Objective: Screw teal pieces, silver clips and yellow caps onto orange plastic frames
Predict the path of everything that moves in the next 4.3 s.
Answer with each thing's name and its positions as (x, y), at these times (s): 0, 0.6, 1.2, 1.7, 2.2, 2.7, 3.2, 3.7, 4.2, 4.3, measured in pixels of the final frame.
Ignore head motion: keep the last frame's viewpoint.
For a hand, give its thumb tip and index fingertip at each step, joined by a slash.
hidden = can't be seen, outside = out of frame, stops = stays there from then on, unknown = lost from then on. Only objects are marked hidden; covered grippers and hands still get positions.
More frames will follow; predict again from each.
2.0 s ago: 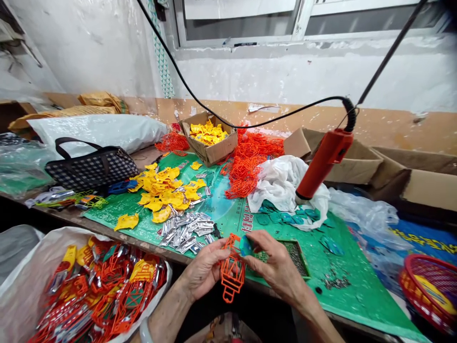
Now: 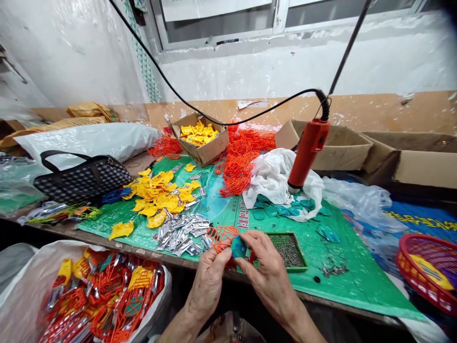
orange plastic frame: (227, 242) (220, 244) (210, 251) (224, 253) (221, 254) (223, 256) (226, 257) (224, 272) (242, 291) (241, 291)
teal plastic piece: (239, 248) (229, 250) (218, 260) (230, 262) (229, 261) (229, 262) (231, 264) (228, 268) (243, 283) (242, 285)
red electric screwdriver: (308, 155) (308, 155) (308, 155) (308, 155) (308, 155) (308, 155) (308, 155) (308, 155) (303, 152) (298, 150)
left hand: (232, 247)/(241, 245) (237, 254)/(240, 246) (221, 256)/(224, 244) (233, 263)/(235, 248) (232, 265)/(232, 248) (231, 264)/(230, 250) (232, 266)/(232, 252) (235, 269)/(234, 257) (247, 283)/(248, 271) (247, 284)/(249, 272)
right hand: (241, 255)/(237, 236) (236, 259)/(232, 244) (219, 301)/(205, 298) (233, 274)/(236, 256) (233, 270)/(233, 259) (231, 273)/(234, 257) (234, 275)/(235, 260) (239, 286)/(237, 268) (290, 168)/(307, 140) (284, 163)/(296, 139)

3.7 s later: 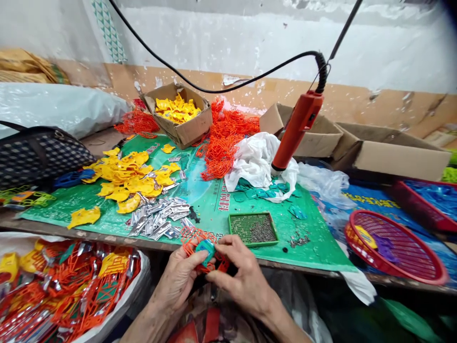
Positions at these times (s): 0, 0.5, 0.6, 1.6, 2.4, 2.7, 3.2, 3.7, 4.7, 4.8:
orange plastic frame: (201, 254) (219, 269) (218, 269) (225, 269) (225, 269) (226, 270) (226, 271) (225, 272) (222, 268) (223, 268)
teal plastic piece: (206, 251) (220, 262) (219, 264) (225, 262) stops
red electric screwdriver: (296, 131) (286, 134) (282, 132) (271, 185) (268, 187) (275, 185) (277, 208) (276, 214) (292, 189) (286, 189)
left hand: (212, 251)/(212, 239) (224, 262)/(225, 251) (224, 263)/(226, 252) (231, 263)/(232, 254) (230, 262)/(232, 254) (230, 262)/(232, 255) (231, 265)/(232, 258) (230, 266)/(233, 257) (227, 262)/(229, 255) (228, 262)/(230, 254)
right hand: (216, 265)/(214, 250) (271, 152)/(289, 124) (266, 147)/(279, 122) (246, 190)/(256, 176) (244, 195)/(252, 187) (250, 191)/(261, 175) (243, 225)/(254, 199) (240, 231)/(252, 200) (258, 198)/(272, 178) (258, 195)/(268, 182)

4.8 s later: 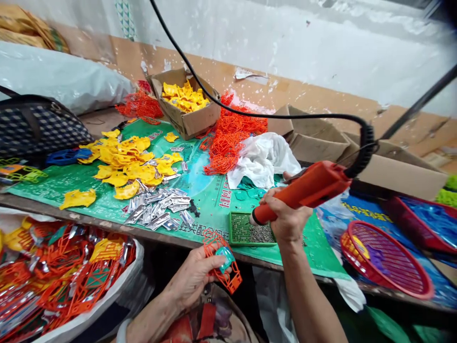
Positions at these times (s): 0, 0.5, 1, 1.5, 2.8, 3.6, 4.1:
red electric screwdriver: (301, 192) (287, 190) (284, 190) (312, 193) (315, 227) (331, 211) (292, 196)
right hand: (268, 196)/(279, 184) (260, 193)/(271, 178) (256, 194)/(270, 179) (271, 199)/(286, 175) (263, 236)/(277, 207) (275, 215)/(293, 191) (264, 198)/(269, 193)

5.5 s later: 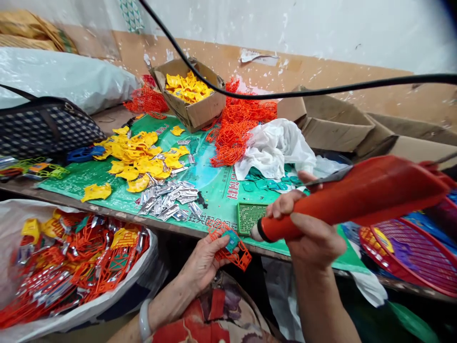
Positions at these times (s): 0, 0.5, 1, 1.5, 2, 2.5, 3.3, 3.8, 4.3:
orange plastic frame: (231, 249) (230, 250) (230, 250) (229, 250) (233, 253) (243, 262) (192, 277) (177, 291) (176, 279)
teal plastic piece: (231, 241) (230, 241) (229, 242) (229, 242) (233, 247) (242, 261) (191, 274) (176, 284) (175, 274)
left hand: (231, 237)/(232, 234) (231, 237)/(233, 233) (233, 239)/(234, 234) (235, 238)/(235, 235) (236, 243)/(235, 236) (240, 254)/(236, 233) (187, 278)/(190, 259) (168, 283)/(175, 269) (170, 272)/(175, 262)
right hand: (292, 213)/(306, 178) (280, 236)/(290, 193) (266, 233)/(280, 197) (246, 241)/(256, 207) (271, 200)/(281, 191) unknown

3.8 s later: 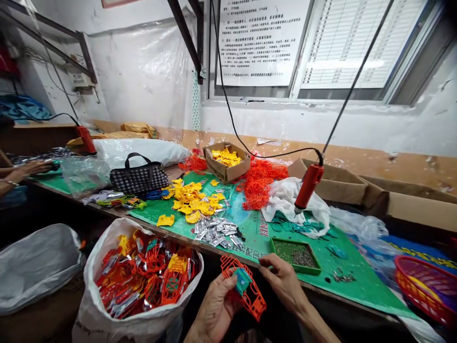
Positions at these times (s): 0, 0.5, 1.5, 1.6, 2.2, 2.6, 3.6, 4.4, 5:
orange plastic frame: (243, 287) (237, 284) (243, 257) (244, 258) (257, 258) (264, 255) (268, 251) (269, 253) (275, 255)
teal plastic piece: (242, 281) (236, 280) (251, 264) (253, 265) hidden hidden (270, 253) (271, 253) (274, 254)
silver clip: hidden hidden (253, 254) (254, 256) (262, 256) (267, 258) (272, 268) (274, 270) (275, 272)
left hand: (238, 277)/(239, 272) (235, 275)/(234, 272) (247, 274)/(251, 253) (249, 274)/(254, 253) (258, 271)/(254, 245) (270, 266)/(274, 258) (272, 271)/(278, 267) (269, 270)/(278, 262) (264, 270)/(272, 266)
right hand: (261, 265)/(257, 267) (233, 241)/(235, 238) (256, 250)/(256, 247) (256, 252)/(255, 247) (265, 255)/(264, 251) (274, 257)/(269, 253) (281, 268)/(278, 264) (280, 271)/(275, 264) (284, 275)/(279, 268)

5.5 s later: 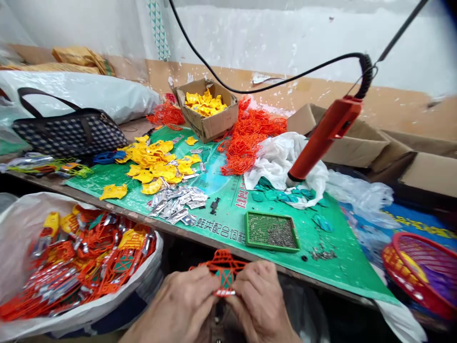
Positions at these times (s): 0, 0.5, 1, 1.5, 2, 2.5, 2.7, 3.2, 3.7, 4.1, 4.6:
orange plastic frame: (223, 270) (228, 300) (225, 266) (220, 261) (228, 255) (232, 263) (235, 267) (233, 276) (238, 289) (238, 294) (235, 299)
teal plastic piece: (224, 277) hidden hidden hidden hidden (236, 267) (239, 272) (238, 279) hidden hidden hidden
red electric screwdriver: (324, 139) (324, 139) (318, 146) (314, 151) (305, 177) (301, 180) (299, 180) (315, 177) hidden hidden hidden
silver clip: (225, 293) (232, 285) (226, 257) (219, 251) (227, 248) (231, 256) (234, 259) (233, 264) (238, 277) (238, 282) (237, 283)
left hand: (217, 291)/(224, 303) (234, 301)/(234, 313) (230, 264)/(233, 273) (225, 254)/(235, 253) (233, 253)/(241, 248) (238, 260)/(243, 256) (242, 264)/(248, 265) (237, 272)/(244, 280) (244, 288)/(251, 290) (243, 292)/(249, 296) (242, 296)/(246, 301)
right hand: (231, 289)/(232, 295) (236, 285)/(241, 283) unknown

